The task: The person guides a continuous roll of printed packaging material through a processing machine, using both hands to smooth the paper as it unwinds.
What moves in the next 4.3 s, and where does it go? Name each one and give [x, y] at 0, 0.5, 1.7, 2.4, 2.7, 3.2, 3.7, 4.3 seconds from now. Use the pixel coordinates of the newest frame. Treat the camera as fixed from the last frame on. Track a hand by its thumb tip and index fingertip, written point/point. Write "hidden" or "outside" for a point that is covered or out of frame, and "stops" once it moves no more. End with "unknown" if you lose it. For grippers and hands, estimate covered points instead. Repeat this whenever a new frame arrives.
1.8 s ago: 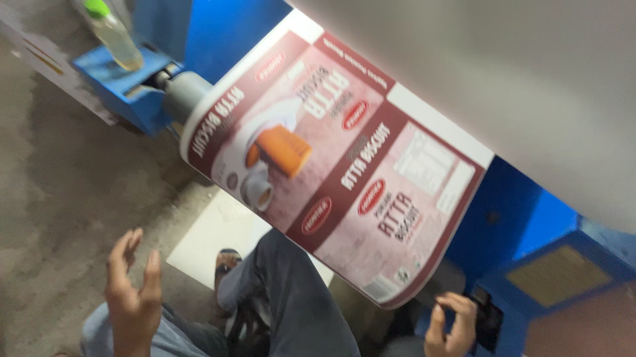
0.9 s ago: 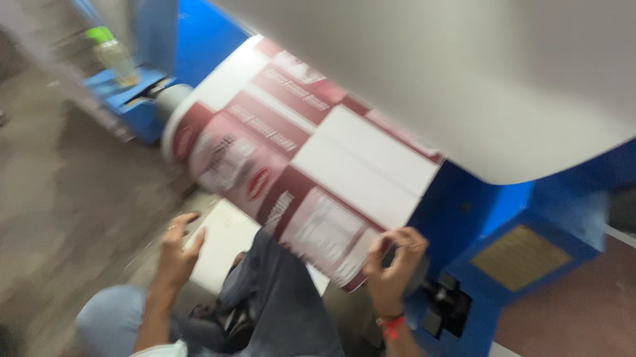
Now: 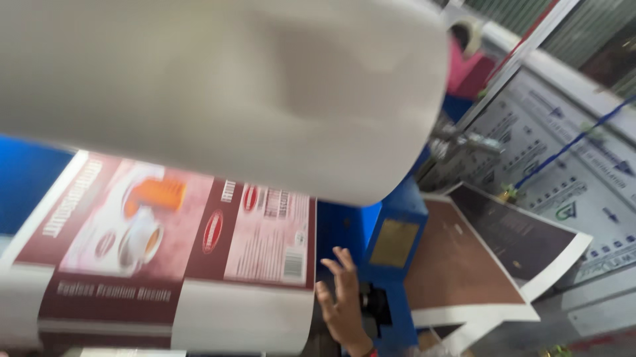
printed maroon and white biscuit packaging paper roll: [169, 258] [165, 248] [215, 232] [207, 237] [222, 233] [226, 232] [221, 234] [223, 225]
left hand: [27, 298]/[25, 289] [127, 280]/[113, 267] [239, 297]/[231, 268] [194, 300]/[180, 270] [132, 290]/[95, 271] [92, 299]/[47, 283] [224, 287]/[215, 258] [234, 282]/[224, 256]
right hand: [321, 286]/[324, 265] [265, 282]/[264, 254] [270, 303]/[249, 282] [245, 302]/[227, 281] [301, 230]/[293, 211] [290, 243]/[277, 227] [246, 286]/[228, 259] [245, 286]/[228, 252]

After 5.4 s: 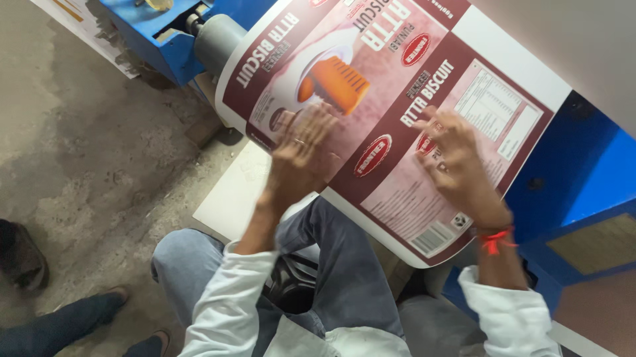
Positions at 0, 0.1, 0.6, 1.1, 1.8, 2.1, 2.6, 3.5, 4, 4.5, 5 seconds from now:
printed maroon and white biscuit packaging paper roll: [383, 119] [379, 120] [383, 122] [383, 118] [373, 118] [372, 115] [364, 118] [359, 116] [363, 115] [373, 118] [379, 118]
left hand: [332, 152]/[329, 118] [358, 172]/[363, 139] [299, 136]/[282, 99] [279, 125]/[254, 89] [289, 133]/[277, 101] [340, 168]/[345, 138] [346, 187]/[350, 155] [285, 140]/[281, 109] [316, 151]/[317, 123] [359, 188]/[372, 158] [353, 177]/[357, 145]
right hand: [414, 158]/[415, 127] [371, 183]/[371, 145] [434, 142]/[438, 111] [445, 138]/[451, 110] [437, 140]/[441, 112] [372, 180]/[372, 149] [359, 189]/[360, 161] [430, 162]/[431, 128] [376, 184]/[366, 157] [370, 193]/[369, 153] [432, 157]/[435, 120]

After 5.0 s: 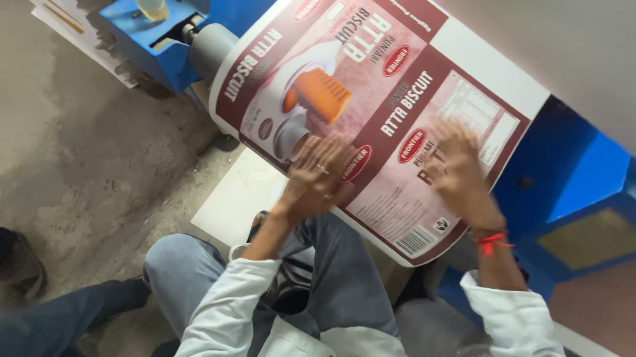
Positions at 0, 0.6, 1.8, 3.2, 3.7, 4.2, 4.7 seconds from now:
printed maroon and white biscuit packaging paper roll: [373, 124] [374, 128] [372, 124] [366, 126] [363, 121] stops
left hand: [348, 182]/[352, 150] [338, 176]/[336, 143] [330, 168]/[321, 130] [349, 181]/[349, 149] [268, 134]/[243, 104] [274, 136]/[260, 105] [303, 151]/[302, 122]
right hand: [425, 161]/[427, 125] [397, 176]/[394, 145] [444, 127]/[449, 105] [379, 177]/[378, 140] [449, 134]/[451, 109] [430, 145]/[431, 116] [371, 188]/[364, 158]

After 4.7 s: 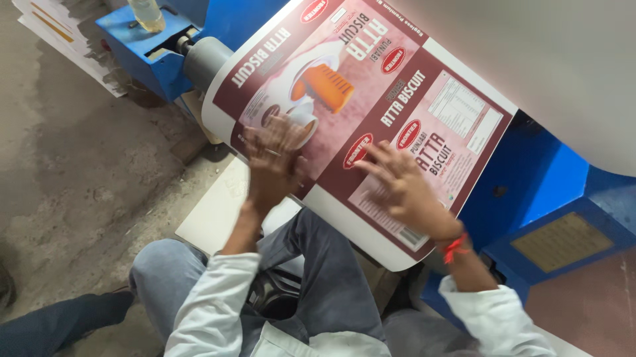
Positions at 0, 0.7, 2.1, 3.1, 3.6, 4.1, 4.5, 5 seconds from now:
printed maroon and white biscuit packaging paper roll: [358, 129] [358, 131] [362, 131] [367, 130] [367, 128] [373, 128] [372, 128] [425, 147]
left hand: [301, 158]/[302, 129] [328, 174]/[329, 142] [353, 211]/[364, 179] [263, 141]/[245, 109] [269, 141]/[264, 112] [328, 170]/[330, 144] [337, 187]/[340, 156] [328, 159]/[320, 132]
right hand: [365, 196]/[359, 167] [359, 197]/[348, 172] [373, 215]/[377, 189] [410, 207]/[409, 191] [429, 200]/[424, 191] [365, 220]/[361, 197] [421, 216]/[416, 201] [478, 231]/[476, 221]

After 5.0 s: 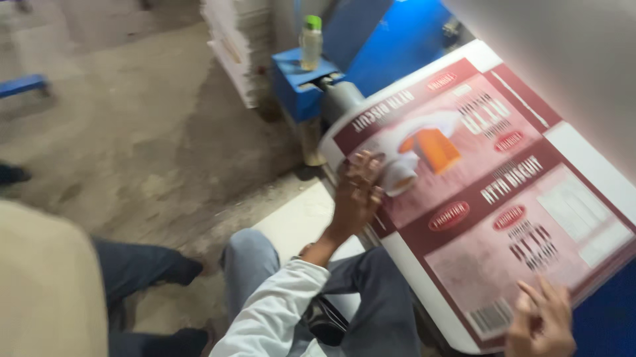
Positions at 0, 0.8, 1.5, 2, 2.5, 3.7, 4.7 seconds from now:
printed maroon and white biscuit packaging paper roll: [477, 193] [449, 174] [450, 169] [446, 163] [419, 164] [419, 166] [411, 165]
left hand: [378, 187]/[376, 160] [412, 232]/[419, 199] [422, 248]/[436, 220] [374, 189]/[376, 163] [349, 181]/[351, 154] [336, 168]/[332, 139] [376, 220]/[389, 195]
right hand: [523, 291]/[522, 281] [471, 266]/[477, 244] [433, 253]/[436, 228] [482, 252]/[500, 229] [462, 254]/[478, 228] [460, 250]/[476, 227] [411, 258]/[416, 230]

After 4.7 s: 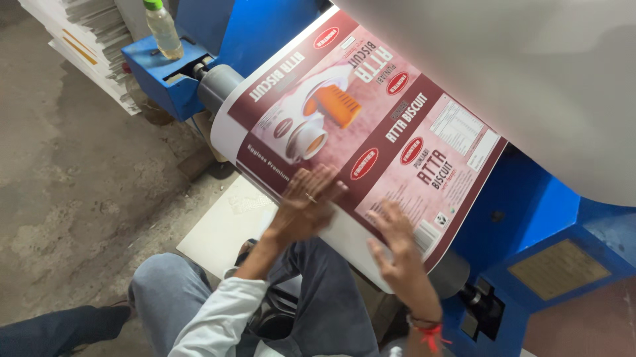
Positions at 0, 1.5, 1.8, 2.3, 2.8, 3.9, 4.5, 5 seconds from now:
printed maroon and white biscuit packaging paper roll: [358, 149] [356, 156] [353, 150] [356, 147] [357, 152] [376, 151] [376, 145] [370, 152]
left hand: [334, 210]/[342, 183] [329, 203]/[329, 172] [337, 214]/[343, 185] [353, 229]/[361, 199] [331, 203]/[328, 170] [298, 165]/[285, 137] [311, 175]/[306, 147] [302, 169]/[298, 142]
right hand: [372, 241]/[373, 213] [428, 227]/[425, 201] [376, 232]/[375, 199] [376, 232]/[373, 204] [388, 212]/[387, 189] [441, 220]/[451, 195] [432, 226]/[446, 196] [443, 219]/[445, 192]

